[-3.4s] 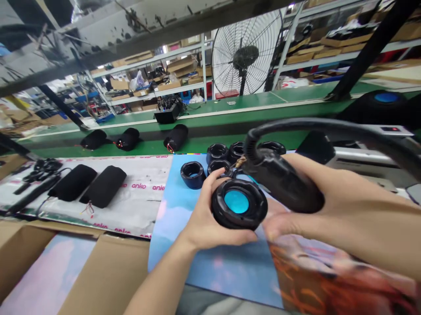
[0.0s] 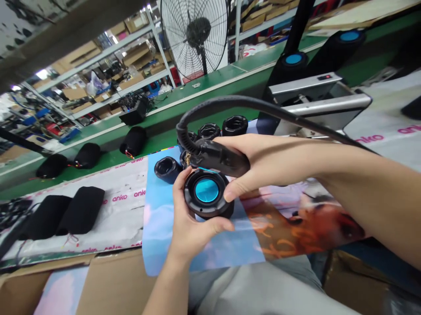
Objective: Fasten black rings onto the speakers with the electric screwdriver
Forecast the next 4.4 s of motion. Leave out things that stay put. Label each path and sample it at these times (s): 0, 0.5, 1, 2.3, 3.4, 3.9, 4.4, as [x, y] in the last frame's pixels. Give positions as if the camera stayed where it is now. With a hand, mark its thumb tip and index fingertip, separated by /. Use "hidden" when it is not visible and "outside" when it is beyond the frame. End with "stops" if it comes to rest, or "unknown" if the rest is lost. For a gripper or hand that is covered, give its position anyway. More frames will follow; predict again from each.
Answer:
black electric screwdriver: [222, 160] [230, 161] [231, 159] [256, 188] [277, 201] [345, 138] outside
black cylindrical speaker with blue end: [209, 195] [211, 195] [217, 196] [212, 192] [221, 205] [247, 188] [286, 165]
black plastic ring: [207, 192] [208, 191] [215, 192] [205, 182] [220, 201] [246, 187] [284, 162]
left hand: [234, 230]/[187, 170] [226, 209]/[199, 169] [240, 221]/[196, 172] [208, 199]/[200, 162] [239, 232]/[218, 173] [271, 214]/[243, 160] [313, 191]/[282, 136]
right hand: [223, 197]/[211, 170] [227, 199]/[215, 171] [235, 198]/[216, 168] [228, 210]/[222, 167] [245, 213]/[248, 184] unknown

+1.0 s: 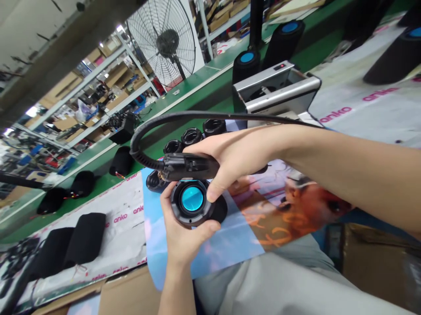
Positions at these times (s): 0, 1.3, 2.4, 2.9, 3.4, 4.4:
black electric screwdriver: [201, 166] [232, 186] [252, 195] [285, 131] outside hidden
black cylindrical speaker with blue end: [197, 202] [194, 198] [200, 210] [219, 190] [251, 161] [247, 163]
black plastic ring: [193, 199] [186, 190] [199, 207] [218, 189] [249, 158] [247, 159]
left hand: [219, 223]/[177, 183] [188, 208]/[181, 172] [218, 234]/[195, 180] [243, 211]/[213, 163] [277, 181]/[244, 134] [279, 185]/[240, 138]
right hand: [208, 202]/[190, 177] [208, 214]/[202, 172] [226, 213]/[229, 183] unknown

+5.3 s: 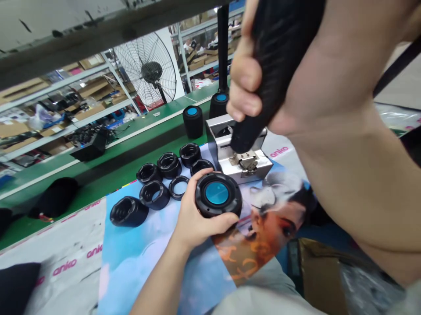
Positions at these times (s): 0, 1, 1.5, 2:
black electric screwdriver: [273, 66] hidden hidden [324, 64]
left hand: [242, 220]/[212, 172] [246, 227]/[213, 173] [246, 228]/[214, 174] [248, 232]/[214, 175]

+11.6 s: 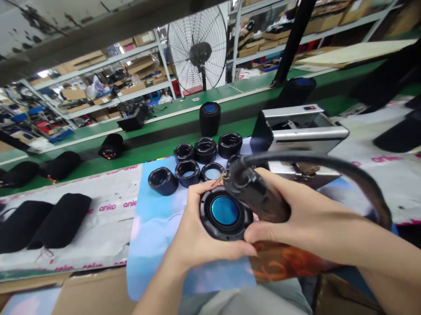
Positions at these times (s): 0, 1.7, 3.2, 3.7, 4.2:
black electric screwdriver: [260, 194] hidden hidden hidden outside
black cylindrical speaker with blue end: [226, 214] [286, 186] [280, 187] stops
black plastic ring: [225, 211] [298, 179] [291, 181] stops
left hand: [264, 258]/[219, 187] [326, 213]/[273, 163] [319, 231]/[263, 161] [322, 232]/[264, 161] [328, 226]/[264, 163]

